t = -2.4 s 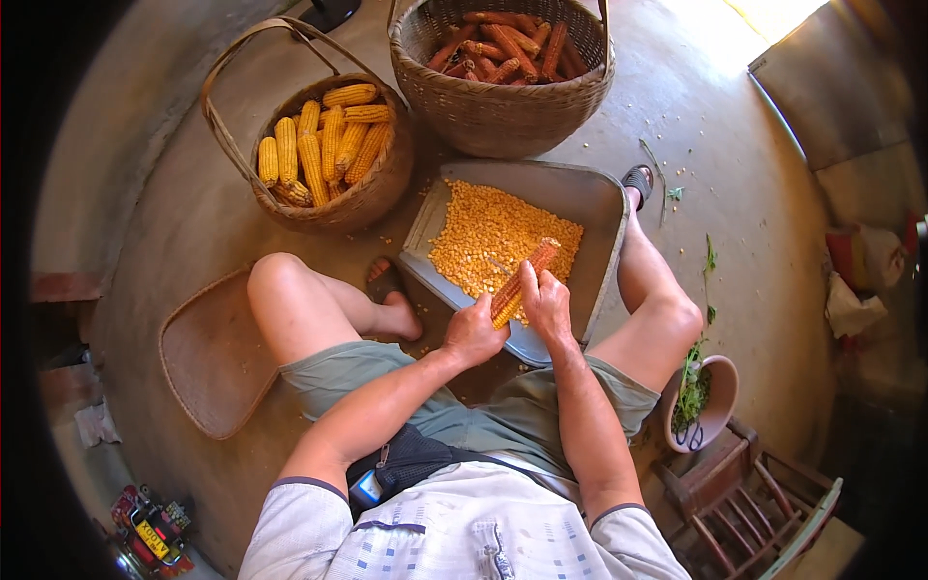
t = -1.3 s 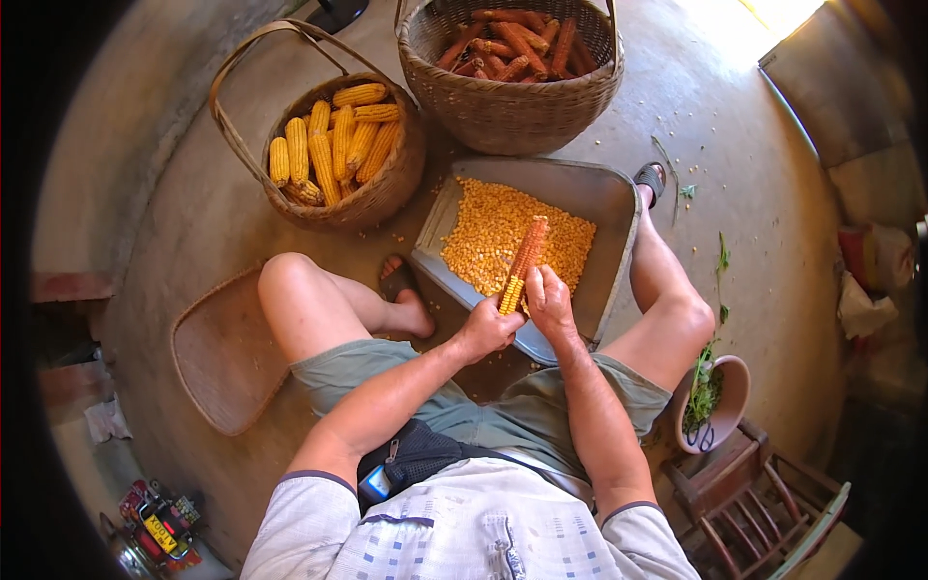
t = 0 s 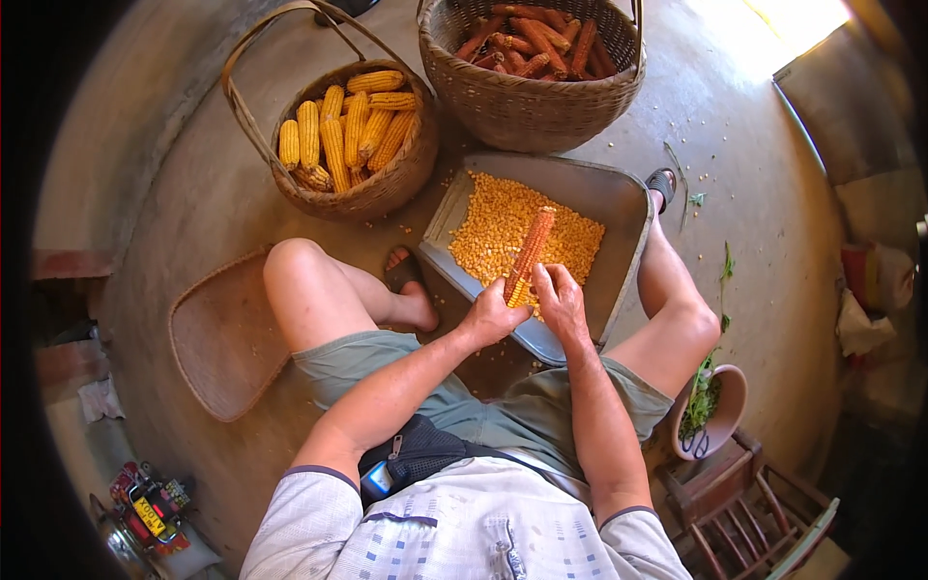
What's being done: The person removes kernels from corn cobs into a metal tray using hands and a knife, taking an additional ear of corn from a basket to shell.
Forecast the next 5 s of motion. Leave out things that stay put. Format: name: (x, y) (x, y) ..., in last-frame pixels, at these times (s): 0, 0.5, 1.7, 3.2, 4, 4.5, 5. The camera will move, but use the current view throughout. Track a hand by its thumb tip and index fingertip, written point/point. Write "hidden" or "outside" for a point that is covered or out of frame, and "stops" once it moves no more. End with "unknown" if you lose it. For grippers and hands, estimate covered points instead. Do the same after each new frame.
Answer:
reddish mostly shelled corn cob: (529, 257) (526, 250) (536, 251) (583, 293) (597, 292) (586, 276) (566, 288)
left hand: (530, 305)/(524, 288) (529, 301)/(515, 287) (533, 308)/(520, 275) (543, 289)/(546, 315) (541, 290)/(544, 306) (531, 277)/(528, 281) (546, 285)/(526, 264)
right hand: (535, 271)/(539, 272) (531, 270)/(537, 272) (515, 284)/(527, 293) (597, 260)/(602, 270) (632, 255)/(624, 272) (611, 258)/(604, 257) (553, 304)/(561, 294)

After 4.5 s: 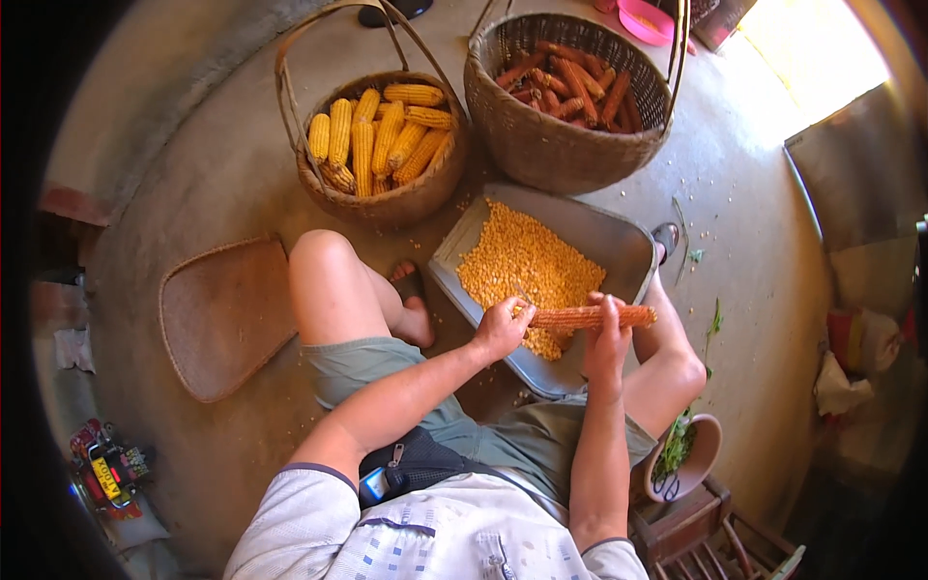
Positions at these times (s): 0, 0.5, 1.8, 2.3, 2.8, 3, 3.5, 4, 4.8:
reddish mostly shelled corn cob: (587, 316) (568, 326) hidden hidden hidden hidden hidden hidden hidden
yellow ear of corn: (339, 132) (339, 132) (339, 132) (334, 121) (370, 129) (426, 217) (529, 278) (487, 301) (488, 296)
left hand: (534, 310)/(530, 314) (547, 320)/(529, 297) (357, 166)/(354, 152) (334, 149)/(331, 137) (342, 133)/(334, 135) (372, 177)/(373, 196) (530, 295)/(528, 292) (496, 297)/(495, 310) (497, 299)/(495, 310)
right hand: (614, 302)/(607, 301) (554, 339)/(562, 330) (499, 361)/(502, 347) (497, 351)/(499, 337) (499, 349)/(505, 333) (506, 324)/(537, 282) (507, 338)/(518, 324) (523, 339)/(535, 329) (535, 318)/(545, 319)

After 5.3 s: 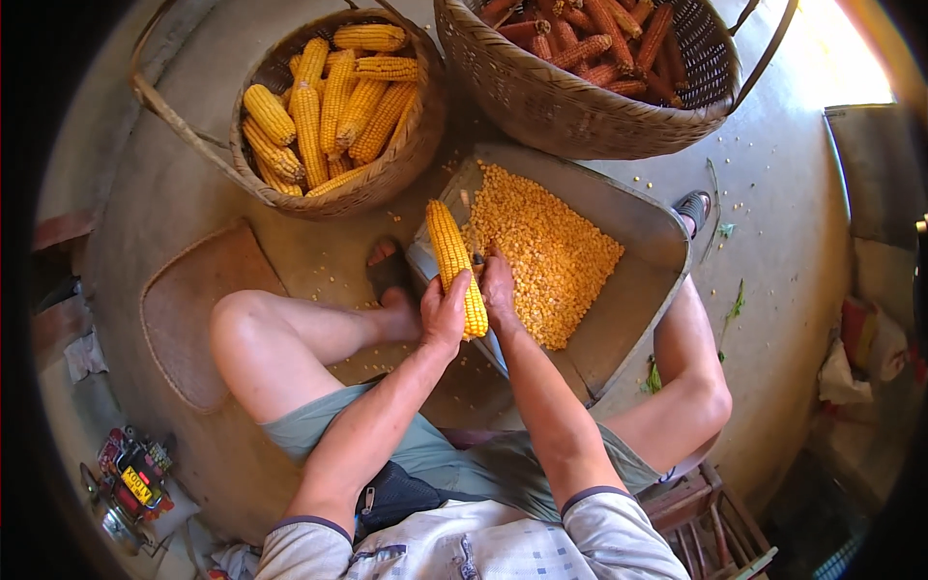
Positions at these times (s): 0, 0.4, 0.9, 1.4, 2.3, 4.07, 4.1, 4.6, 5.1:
yellow ear of corn: (457, 268) (466, 269) (468, 269) (456, 271) (469, 268) (515, 302) stops
screwdriver-like tool with brown handle: (480, 258) (564, 265) (506, 200) (590, 256) (578, 294) (541, 412) (541, 412) (534, 408) (524, 401)
left hand: (464, 273)/(465, 274) (479, 277)/(479, 278) (478, 284)/(476, 283) (476, 277)/(472, 277) (477, 269)/(476, 272) (512, 280)/(531, 294) stops
right hand: (477, 271)/(491, 255) (551, 274)/(564, 263) (501, 210)/(513, 197) (572, 259)/(584, 259) (556, 301)/(567, 304) (539, 452)/(555, 427) (539, 452)/(554, 428) (534, 445)/(546, 422) (517, 437)/(528, 412)

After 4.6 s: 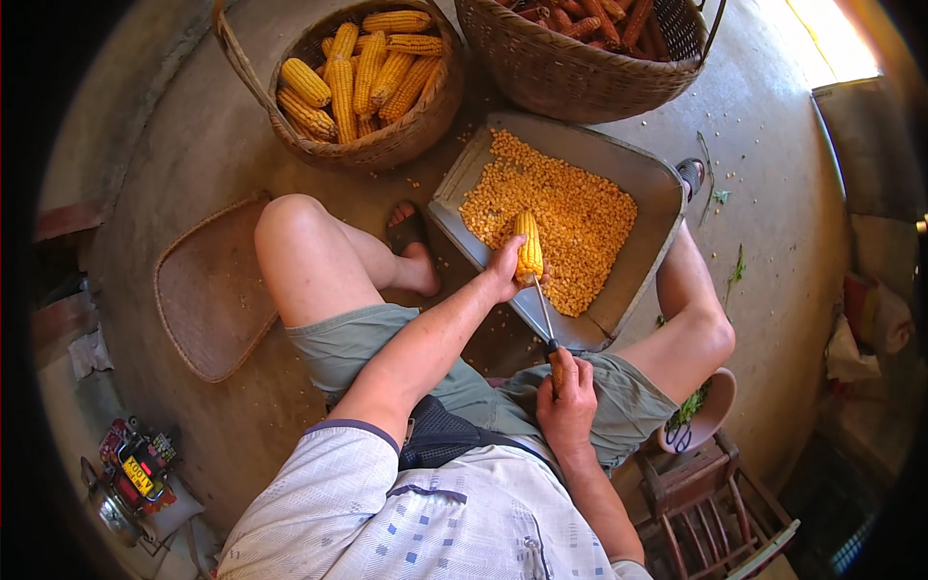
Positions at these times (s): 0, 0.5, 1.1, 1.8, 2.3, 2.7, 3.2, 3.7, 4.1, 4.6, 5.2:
screwdriver-like tool with brown handle: (551, 342) (541, 340) (539, 342) (546, 343) (545, 340) (546, 336) (541, 334) (539, 308) (542, 319) (535, 295) (535, 264)
left hand: (521, 235)/(542, 250) (523, 235)/(535, 250) (529, 242)/(527, 252) (515, 232)/(536, 249) (517, 230)/(539, 248) (520, 230)/(540, 245) (527, 237)/(532, 249) (518, 240)/(523, 249) (513, 233)/(528, 248) (515, 232)/(530, 249) (522, 228)/(537, 242)
right hand: (554, 378)/(565, 350) (536, 376)/(545, 347) (536, 376)/(546, 347) (544, 378)/(555, 347) (544, 375)/(553, 345) (542, 369)/(552, 340) (539, 361)/(552, 335) (540, 332)/(550, 310) (546, 350)/(551, 322) (533, 326)/(539, 304) (529, 283)/(539, 274)

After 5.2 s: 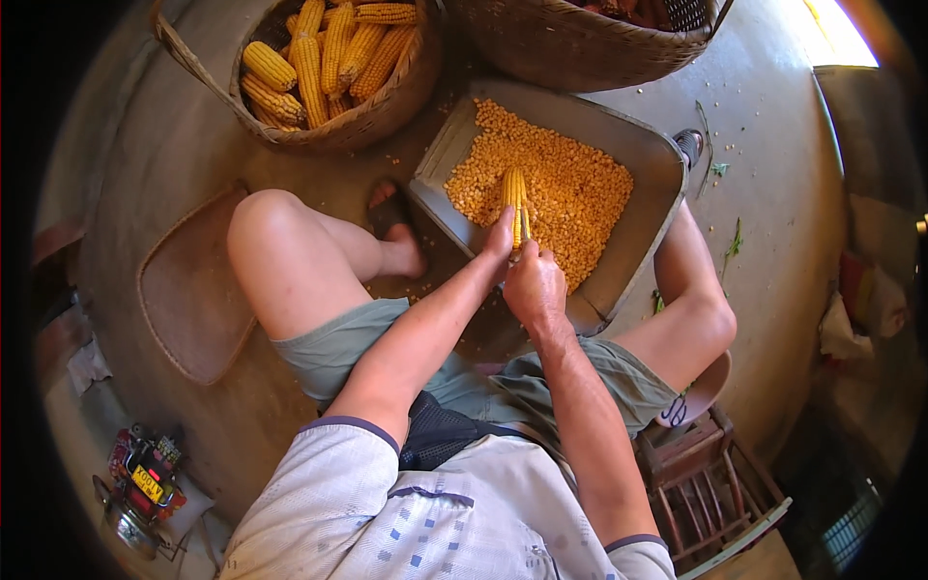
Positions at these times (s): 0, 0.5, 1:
screwdriver-like tool with brown handle: (522, 244) (526, 226) (537, 201)
right hand: (516, 264)/(527, 254) (520, 241)/(530, 238) (532, 209)/(541, 210)

